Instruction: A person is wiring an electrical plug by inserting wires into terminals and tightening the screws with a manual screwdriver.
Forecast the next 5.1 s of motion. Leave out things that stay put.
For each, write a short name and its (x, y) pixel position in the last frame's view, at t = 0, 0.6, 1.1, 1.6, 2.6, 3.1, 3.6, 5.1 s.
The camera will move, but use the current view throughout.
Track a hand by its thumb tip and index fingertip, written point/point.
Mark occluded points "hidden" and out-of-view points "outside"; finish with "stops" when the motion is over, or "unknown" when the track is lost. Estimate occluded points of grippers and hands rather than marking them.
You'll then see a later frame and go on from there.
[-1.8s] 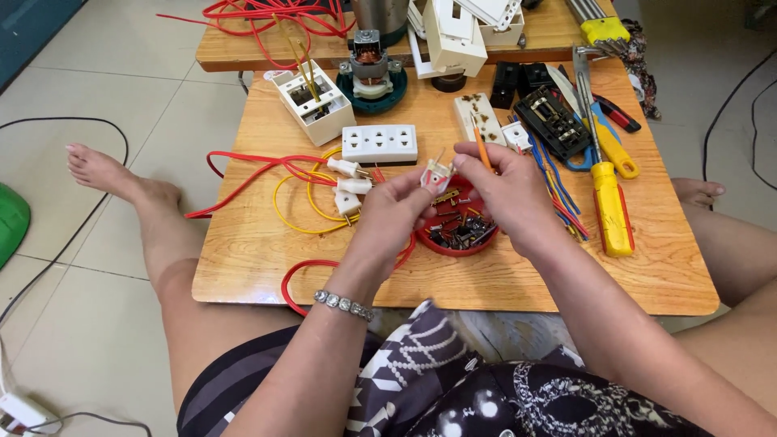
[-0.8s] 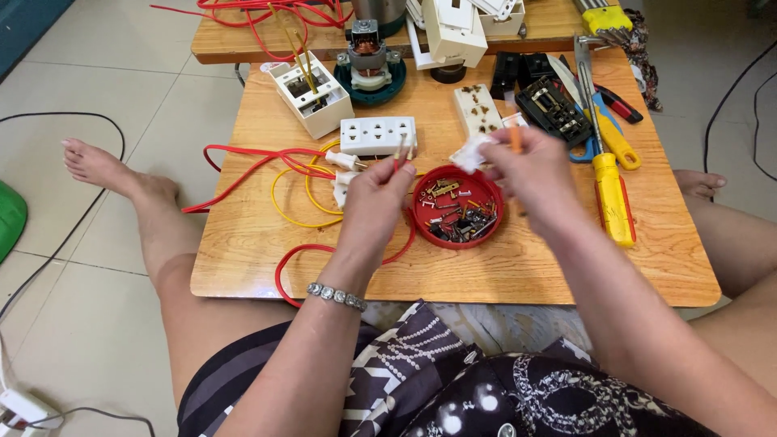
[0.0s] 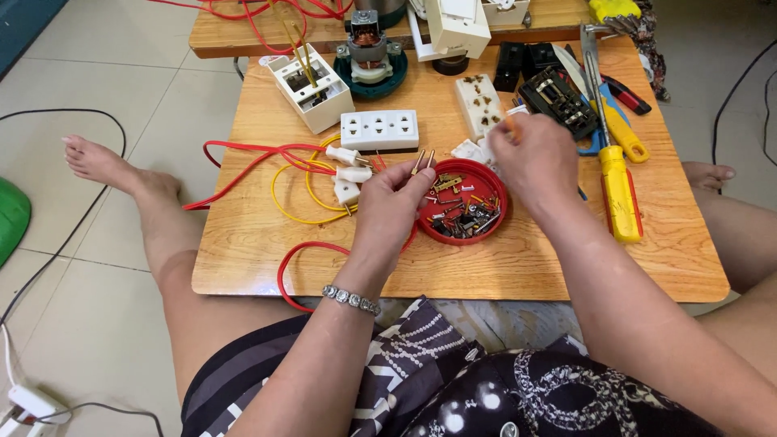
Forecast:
small orange screwdriver: (510, 125) (500, 90) (500, 89) (507, 102) (463, 189) (462, 186) (472, 190) (465, 191)
brass plug pin: (419, 160) (419, 161) (418, 161) (413, 160) (397, 150) (400, 151) (402, 148) (401, 156)
cream socket block with brass contacts: (480, 104) (478, 91) (485, 84) stops
left hand: (433, 172)/(428, 162) (430, 173)/(435, 168) (429, 174)/(435, 165) (428, 173)/(428, 165) (419, 158)/(424, 167) (423, 161)/(426, 171) (426, 161)/(428, 168) (428, 168)/(430, 171)
right hand: (494, 138)/(499, 140) (491, 109)/(502, 104) (495, 111)/(506, 105) (502, 128)/(508, 98) (478, 209)/(468, 190) (479, 203)/(467, 190) (488, 189)/(468, 194) (493, 204)/(472, 192)

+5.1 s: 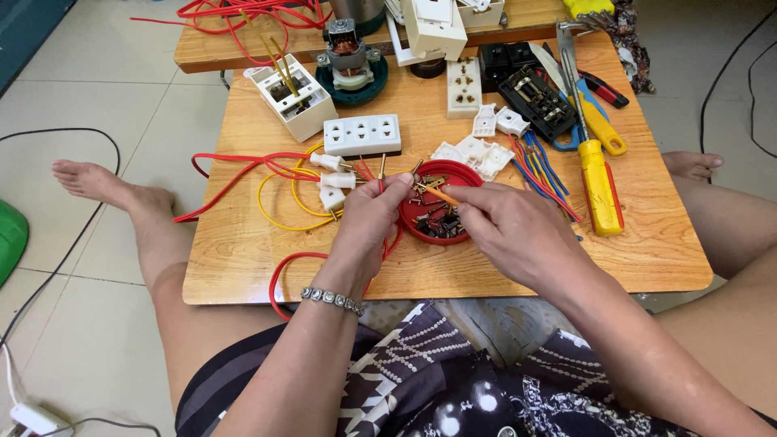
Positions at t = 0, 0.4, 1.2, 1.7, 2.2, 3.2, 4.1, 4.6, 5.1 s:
small orange screwdriver: (446, 198) (452, 195) (459, 203) (455, 202) (449, 199) (467, 205) (476, 189) stops
red cord with stripped ends: (276, 271) (274, 274) (279, 278) (278, 278) (277, 279) (251, 253) stops
brass plug pin: (382, 165) (387, 171) (377, 167) (375, 167) (384, 169) (377, 156) (396, 171) stops
left hand: (410, 176)/(413, 178) (416, 174)/(418, 180) (409, 170)/(410, 178) (407, 168)/(408, 175) (412, 171)/(412, 174) (397, 182)/(385, 163) (403, 186)/(402, 178) (406, 189)/(403, 182) (404, 188)/(400, 185)
right hand: (473, 210)/(454, 199) (477, 217)/(457, 198) (458, 228)/(467, 201) (455, 222)/(464, 207) (471, 202)/(462, 231) (492, 218)/(489, 212) (497, 204)/(494, 196) (494, 196)/(493, 188) (502, 193)/(505, 191)

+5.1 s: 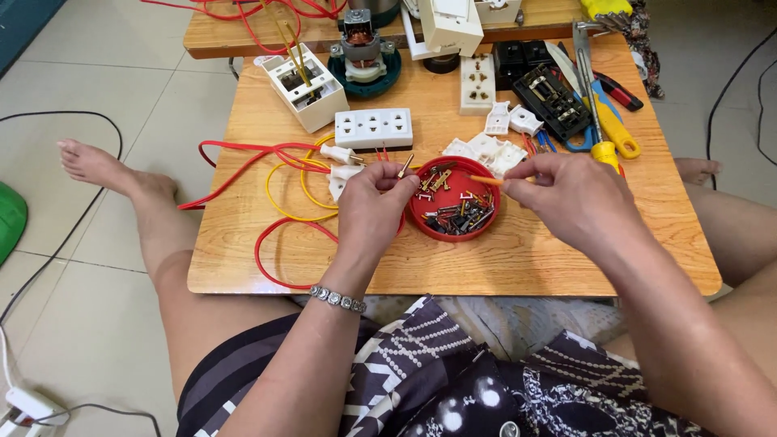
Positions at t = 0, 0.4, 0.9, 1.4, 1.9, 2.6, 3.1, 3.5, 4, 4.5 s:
small orange screwdriver: (488, 181) (490, 186) (492, 186) (487, 181) (480, 169) (460, 154) (440, 187) (452, 195) (443, 186) (450, 186)
red cord with stripped ends: (259, 243) (259, 242) (258, 242) (274, 261) (283, 277) (278, 267) stops
left hand: (412, 181)/(408, 178) (412, 179)/(409, 179) (403, 176)/(408, 172) (395, 174)/(400, 161) (411, 180)/(400, 155) (416, 167)/(411, 161) (404, 158)/(411, 164) (405, 155)/(410, 166) (410, 163)/(418, 169) (403, 167)/(408, 174)
right hand: (512, 189)/(515, 188) (515, 194)/(513, 192) (516, 191)/(517, 194) (510, 193)/(510, 188) (504, 183)/(503, 179) (459, 165)/(459, 161) (462, 198)/(452, 198) (467, 190)/(456, 201) (459, 201)/(452, 197) (465, 204)/(452, 188)

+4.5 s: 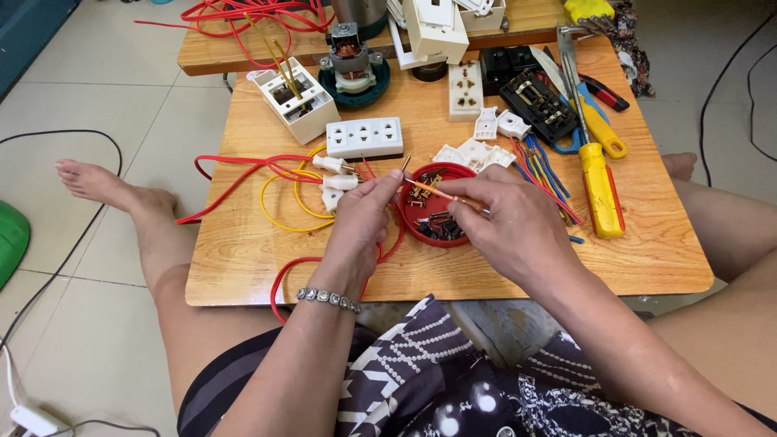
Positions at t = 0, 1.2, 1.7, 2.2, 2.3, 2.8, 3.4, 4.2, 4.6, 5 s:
small orange screwdriver: (442, 194) (439, 195) (442, 196) (439, 195) (440, 196) (474, 190) (471, 193) (467, 197) (465, 197) (469, 192)
red cord with stripped ends: (277, 277) (273, 277) (275, 277) (276, 280) (276, 279) (254, 266) (252, 265) (237, 236) stops
white two-pin plug: (340, 182) (340, 182) (340, 182) (340, 182) (340, 182) (340, 182) hidden hidden (343, 183) (340, 143)
left hand: (395, 177)/(402, 183) (405, 169)/(404, 180) (407, 168)/(407, 180) (411, 165)/(410, 179) (413, 168)/(412, 180) (416, 188)/(410, 185) (354, 166)/(355, 152) (355, 176)/(363, 155) (354, 200)/(348, 173) (335, 150)/(329, 143)
right hand: (457, 211)/(445, 196) (458, 198)/(454, 231) (462, 196)/(452, 223) (457, 201)/(447, 222) (460, 199)/(448, 222) (485, 182)/(475, 203) (484, 188)/(478, 209) stops

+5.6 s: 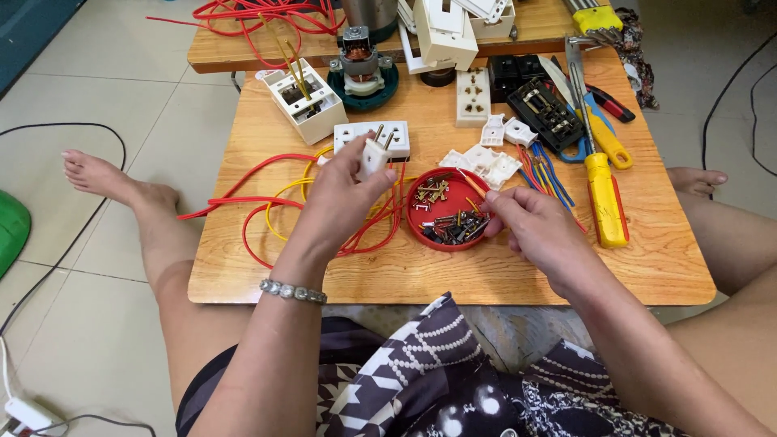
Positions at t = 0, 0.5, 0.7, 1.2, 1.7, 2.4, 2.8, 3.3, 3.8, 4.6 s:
small orange screwdriver: (477, 187) (453, 186) (440, 193) (443, 196) (453, 212) (444, 200) (438, 198) (442, 194) (472, 209) (455, 206)
white two-pin plug: (374, 157) (403, 164) (404, 166) (412, 169) (412, 173) (422, 175) (422, 180) stops
red plug lead: (249, 199) (251, 210) (251, 211) (249, 211) (250, 212) (249, 211) (248, 212) (243, 215) stops
left hand: (389, 171)/(372, 138) (404, 184)/(397, 169) (408, 185)/(400, 173) (413, 186)/(413, 171) (409, 189)/(409, 171) (418, 193)/(418, 177) stops
right hand: (491, 197)/(486, 217) (468, 209)/(462, 196) (457, 213)/(449, 195) (462, 205)/(451, 198) (461, 206)/(445, 207) (455, 221)/(450, 204) (460, 225)/(445, 198) (470, 230)/(451, 201) (477, 228)/(455, 200) (459, 227)/(460, 209)

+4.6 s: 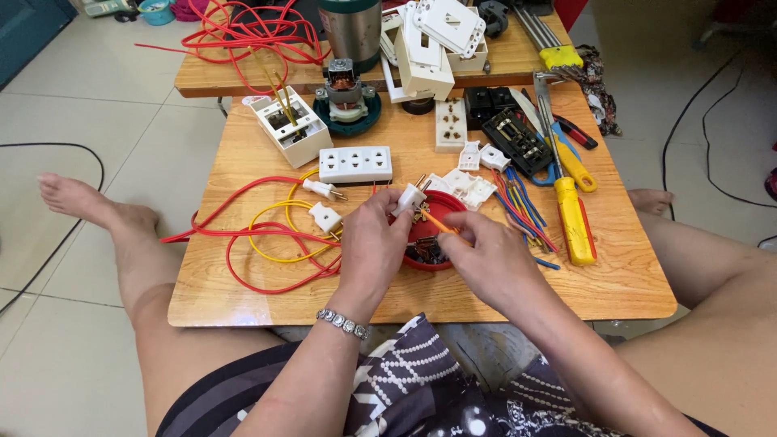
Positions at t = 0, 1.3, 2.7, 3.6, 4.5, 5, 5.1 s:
right hand: (444, 243)/(444, 225) (455, 238)/(436, 222) (452, 235)/(437, 224) (458, 239)/(441, 223) (458, 247)/(441, 226) (453, 235)/(442, 226) (456, 232)/(443, 222)

